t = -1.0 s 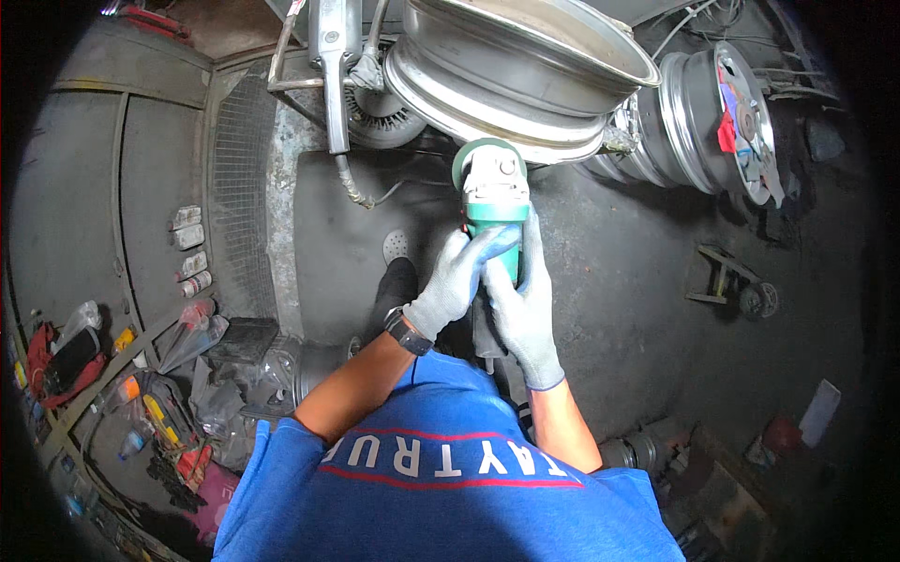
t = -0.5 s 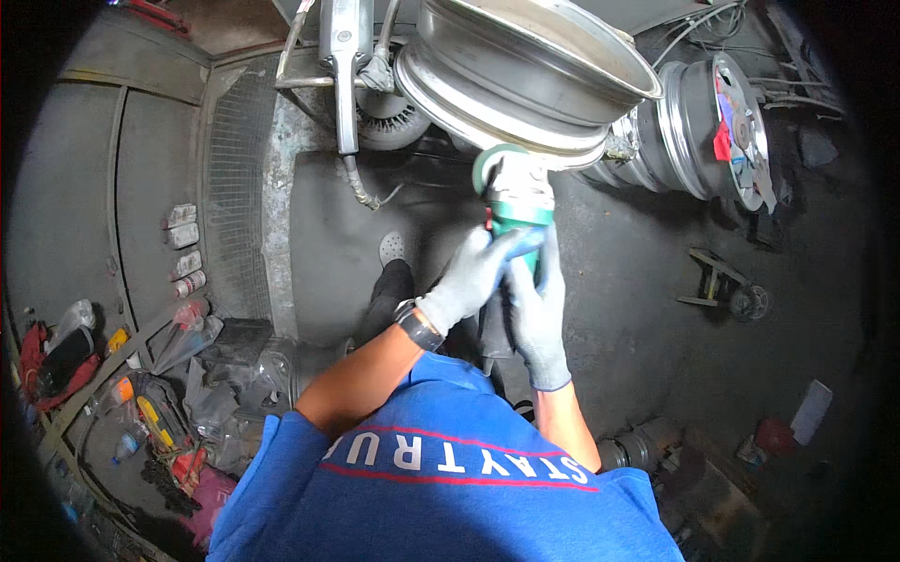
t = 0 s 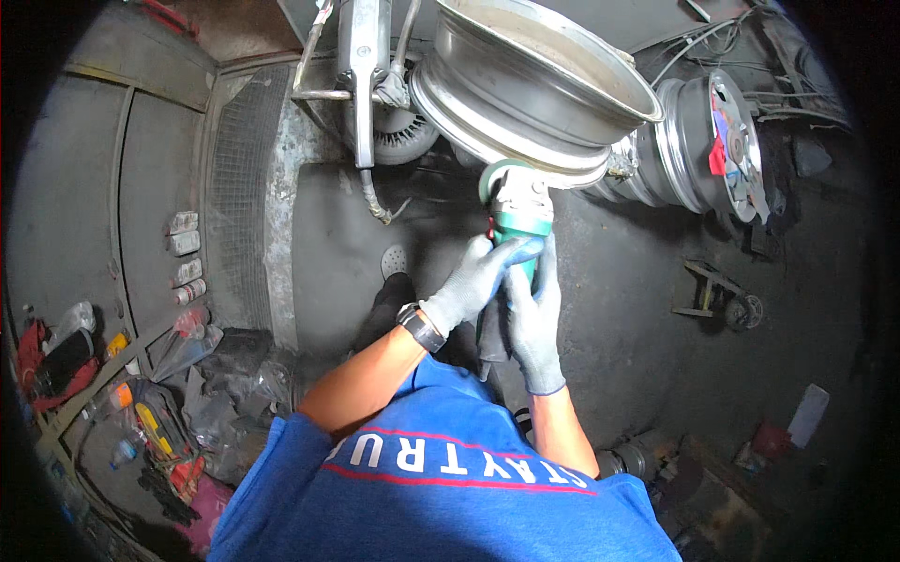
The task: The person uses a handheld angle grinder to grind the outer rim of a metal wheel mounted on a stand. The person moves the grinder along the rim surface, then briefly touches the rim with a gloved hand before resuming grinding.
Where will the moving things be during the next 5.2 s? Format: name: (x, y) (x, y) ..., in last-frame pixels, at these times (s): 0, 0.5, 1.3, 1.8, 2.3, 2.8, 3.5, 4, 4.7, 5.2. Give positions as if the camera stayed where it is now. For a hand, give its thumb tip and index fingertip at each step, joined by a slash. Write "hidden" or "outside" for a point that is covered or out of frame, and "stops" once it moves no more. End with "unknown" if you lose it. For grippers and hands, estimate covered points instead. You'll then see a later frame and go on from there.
green angle grinder: (517, 239) (523, 238) (522, 248) (559, 272) (556, 282) (571, 303) (585, 323) (616, 317) (620, 314) (613, 324)
left hand: (528, 243)/(539, 238) (531, 240)/(541, 240) (531, 247)/(539, 244) (550, 243)/(575, 258) (543, 274)/(558, 275) (562, 271)/(565, 297) (539, 279)/(533, 262) (496, 205)/(473, 151) (538, 232)/(544, 179) (477, 212)/(498, 161)
right hand: (511, 268)/(544, 230) (511, 258)/(540, 226) (512, 263)/(542, 231) (532, 298)/(578, 254) (517, 322)/(573, 263) (539, 320)/(567, 279) (579, 328)/(587, 306) (616, 319)/(618, 308) (623, 315)/(622, 303) (614, 326)/(618, 313)

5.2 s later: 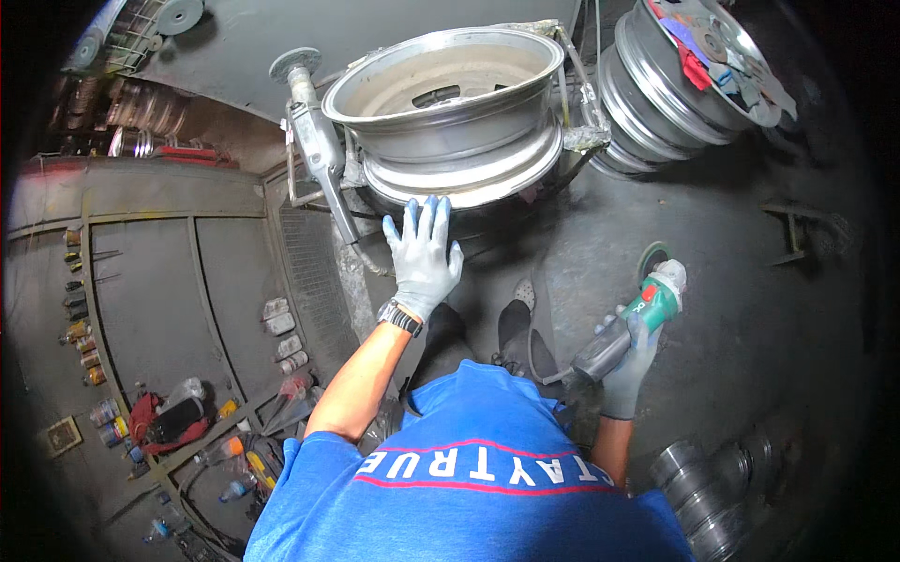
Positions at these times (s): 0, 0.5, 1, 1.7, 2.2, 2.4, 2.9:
green angle grinder: (640, 313) (590, 340) (531, 323) (714, 172) (735, 62) (715, 46) (715, 50)
left hand: (454, 246)/(445, 197) (427, 238)/(405, 200) (457, 401)/(493, 325) (654, 275)/(654, 224) (597, 195)/(576, 170) (520, 229)/(500, 218) (504, 255)/(478, 251)
right hand: (636, 315)/(647, 298) (579, 340)/(605, 320) (499, 344)/(532, 301) (707, 177)/(702, 158) (723, 66)/(722, 70) (708, 47)/(708, 52) (708, 51)/(713, 55)

